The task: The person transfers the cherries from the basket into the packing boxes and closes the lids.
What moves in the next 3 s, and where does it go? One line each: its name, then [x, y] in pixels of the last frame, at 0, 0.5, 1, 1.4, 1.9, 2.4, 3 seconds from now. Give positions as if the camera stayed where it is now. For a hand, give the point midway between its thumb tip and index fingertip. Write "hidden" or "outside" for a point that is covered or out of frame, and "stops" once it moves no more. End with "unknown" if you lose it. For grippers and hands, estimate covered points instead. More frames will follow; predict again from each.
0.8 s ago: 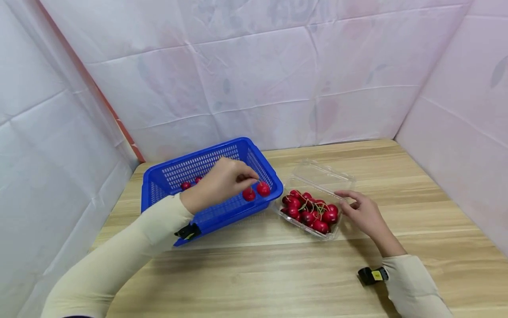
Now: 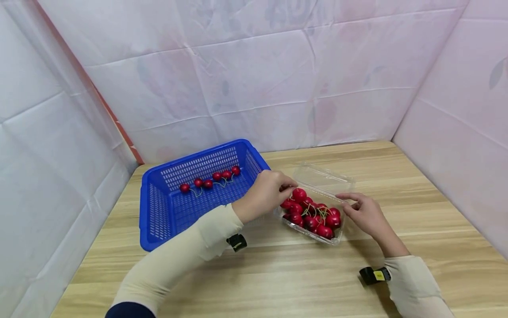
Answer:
pair of red cherries: [294, 198] [294, 207] [298, 209] [300, 210] [300, 211] [301, 211] hidden
left hand: [305, 188] [302, 201] [299, 209] [300, 215] [303, 220] [305, 221] [287, 198]

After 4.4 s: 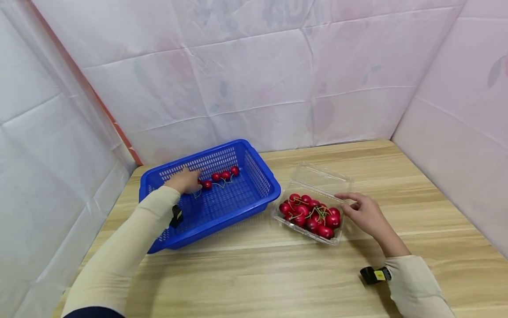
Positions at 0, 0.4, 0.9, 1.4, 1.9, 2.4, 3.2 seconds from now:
left hand: [207, 180] [207, 187] [204, 198] [201, 201] [201, 202] [200, 194] unknown

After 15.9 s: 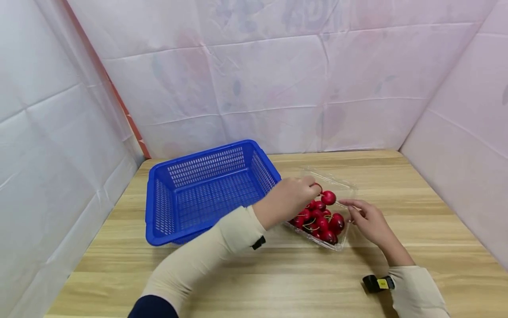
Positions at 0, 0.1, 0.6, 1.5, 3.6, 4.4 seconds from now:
pair of red cherries: [323, 195] [328, 197] [330, 205] hidden hidden hidden
clear plastic clamshell box: [317, 216] [317, 216] [317, 216] [317, 216] [325, 220] [327, 229]
left hand: [321, 194] [328, 200] [334, 218] [348, 220] [301, 228] [289, 221]

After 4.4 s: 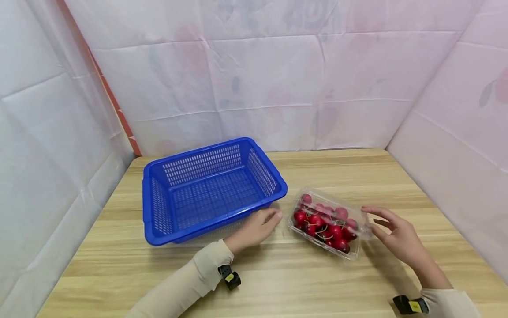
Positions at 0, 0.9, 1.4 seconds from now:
left hand: [290, 217] [298, 229] [299, 229]
right hand: [377, 220] [380, 240] [369, 258]

